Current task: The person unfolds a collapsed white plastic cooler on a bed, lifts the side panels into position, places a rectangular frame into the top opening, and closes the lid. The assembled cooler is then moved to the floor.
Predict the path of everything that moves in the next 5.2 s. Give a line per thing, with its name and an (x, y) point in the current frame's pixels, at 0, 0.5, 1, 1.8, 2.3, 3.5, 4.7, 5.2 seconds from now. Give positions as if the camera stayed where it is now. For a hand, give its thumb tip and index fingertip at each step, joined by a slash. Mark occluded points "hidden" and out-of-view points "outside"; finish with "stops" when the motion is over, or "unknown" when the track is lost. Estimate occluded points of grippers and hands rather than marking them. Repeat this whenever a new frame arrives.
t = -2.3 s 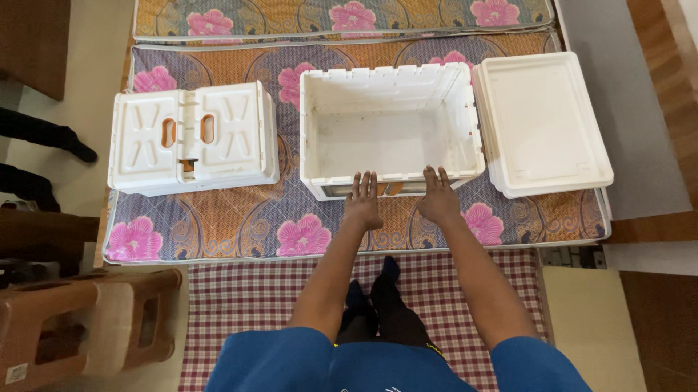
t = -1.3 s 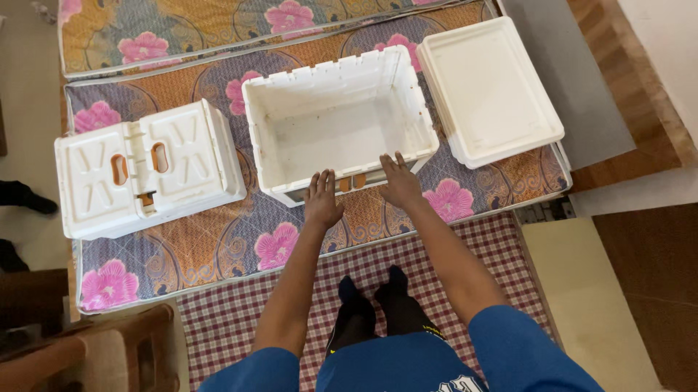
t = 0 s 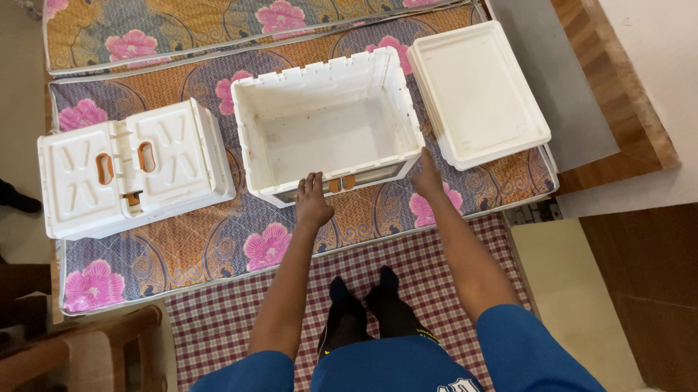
left hand: (325, 209)/(318, 172) (326, 203)/(313, 171) (284, 195)/(251, 194) (295, 204)/(253, 189) (293, 206)/(253, 188) (305, 190)/(289, 174) (315, 246)/(308, 227) (317, 290)/(309, 266)
right hand: (413, 174)/(426, 144) (411, 169)/(425, 145) (370, 184)/(366, 159) (376, 190)/(368, 161) (376, 190)/(368, 162) (404, 169)/(414, 152) (437, 222)/(446, 201) (444, 265)/(452, 242)

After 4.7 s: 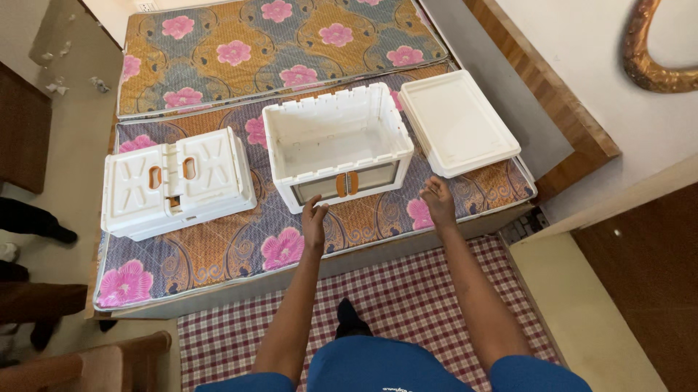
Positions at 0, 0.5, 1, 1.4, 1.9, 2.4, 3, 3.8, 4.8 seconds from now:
left hand: (325, 206)/(319, 196) (326, 238)/(320, 224) (348, 231)/(345, 218) (376, 196)/(376, 188) (416, 169)/(417, 165) (442, 154)/(442, 151) (453, 137)/(449, 140) (438, 144)/(432, 149) (441, 145)/(435, 145)
right hand: (423, 191)/(431, 178) (431, 224)/(437, 208) (448, 226)/(455, 213) (467, 206)/(476, 197) (498, 185)/(506, 180) (505, 172)/(510, 171) (496, 156)/(497, 156) (475, 157)/(474, 166) (493, 143)/(488, 144)

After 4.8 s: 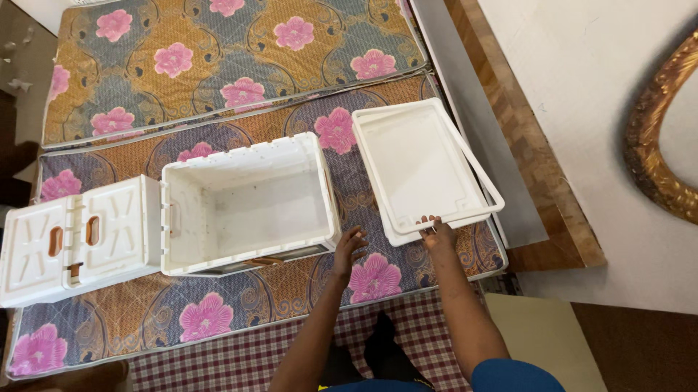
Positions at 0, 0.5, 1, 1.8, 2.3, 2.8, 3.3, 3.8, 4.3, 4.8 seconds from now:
white rectangular rim frame: (425, 166) (413, 156) (356, 154) (282, 186) (261, 194) (262, 199) stops
left hand: (357, 237)/(358, 227) (339, 230)/(344, 222) (274, 206)/(284, 201) (213, 245)/(209, 246) (206, 259)/(202, 261) (206, 264)/(204, 266) (191, 265)/(190, 273) (186, 262)/(162, 263) (174, 264)/(167, 257) (171, 266)/(164, 258)
right hand: (437, 217)/(434, 214) (435, 218)/(436, 216) (412, 219)/(408, 216) (345, 213)/(351, 201) (329, 218)/(332, 199) (328, 221)/(333, 201) (329, 221)/(334, 201) stops

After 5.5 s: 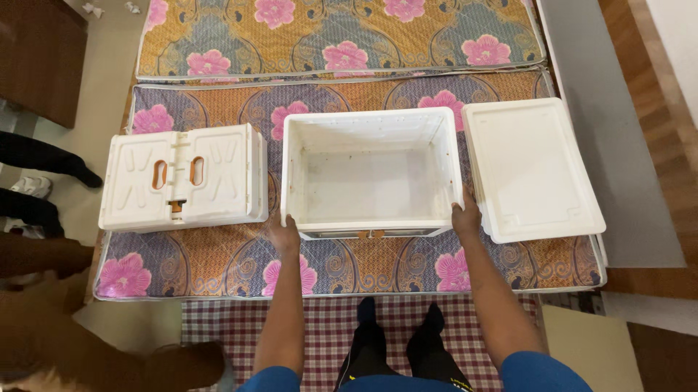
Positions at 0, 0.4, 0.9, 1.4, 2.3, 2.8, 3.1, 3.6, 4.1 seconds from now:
left hand: (289, 216)/(283, 207) (289, 217)/(281, 207) (290, 208)/(280, 183) (289, 209)/(281, 182) (289, 209)/(282, 181) (325, 206)/(310, 190) (364, 215)/(359, 207) (388, 223)/(390, 221) (384, 223)/(389, 222)
right hand: (454, 204)/(463, 182) (453, 205)/(464, 183) (453, 194)/(461, 172) (452, 191)/(460, 168) (451, 191)/(458, 169) (441, 198)/(455, 179) (429, 204)/(445, 189) (414, 223)/(424, 212) (417, 223)/(428, 215)

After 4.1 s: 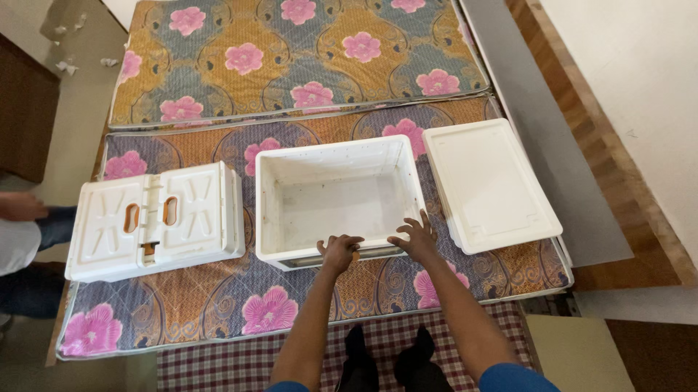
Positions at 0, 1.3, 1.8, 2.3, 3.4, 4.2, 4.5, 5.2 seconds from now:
clean white plastic lid: (491, 185) (491, 185) (491, 185) (491, 185) (491, 185) (499, 184) (496, 187) (485, 167)
left hand: (356, 244)/(362, 243) (362, 243)/(365, 237) (364, 243)/(367, 238) (381, 236)/(376, 224) (477, 262)/(461, 248) (482, 241)/(477, 244) (491, 244)/(488, 242) (474, 215)/(472, 209)
right hand: (388, 241)/(398, 233) (406, 239)/(405, 226) (406, 241)/(406, 225) (425, 243)/(428, 228) (530, 256)/(527, 255) (511, 239)/(499, 245) (516, 236)/(511, 236) (535, 233)/(523, 226)

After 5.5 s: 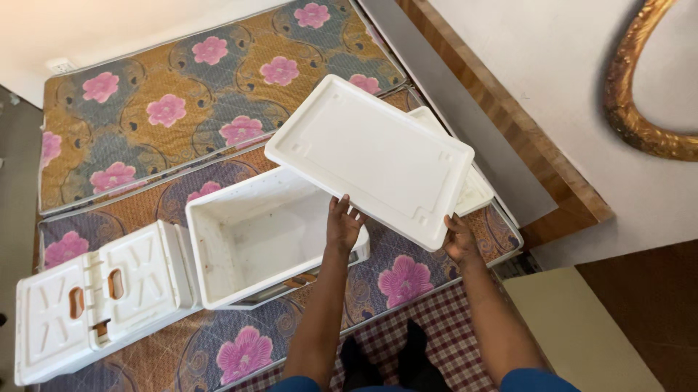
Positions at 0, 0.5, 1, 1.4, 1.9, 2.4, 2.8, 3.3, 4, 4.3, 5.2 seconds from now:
white foldable cooler body with orange door handles: (273, 237) (273, 237) (273, 237) (273, 237) (273, 237) (273, 237) (273, 237) (282, 231) (294, 228) (315, 220) (312, 221)
clean white plastic lid: (371, 159) (299, 188) (284, 214) (284, 218) (282, 215) (284, 219) (282, 220) (284, 220) (296, 214) (318, 209) (313, 208)
left hand: (347, 197)/(344, 190) (296, 231)/(290, 223) (282, 255)/(279, 247) (267, 266)/(263, 260) (206, 283)/(194, 289) (205, 293)/(203, 296) (205, 293)/(198, 295) (211, 295)/(203, 291) (220, 284)/(211, 276) (239, 271)/(233, 263) (243, 260)/(228, 242)
right hand: (446, 214)/(438, 207) (382, 216)/(391, 202) (361, 225)/(371, 207) (363, 226)/(371, 209) (360, 223)/(370, 206) (359, 221)/(368, 205) (358, 222)/(367, 205) (359, 224)/(367, 206) (370, 221)/(379, 205) (390, 219)/(400, 203) (392, 220)/(394, 200)

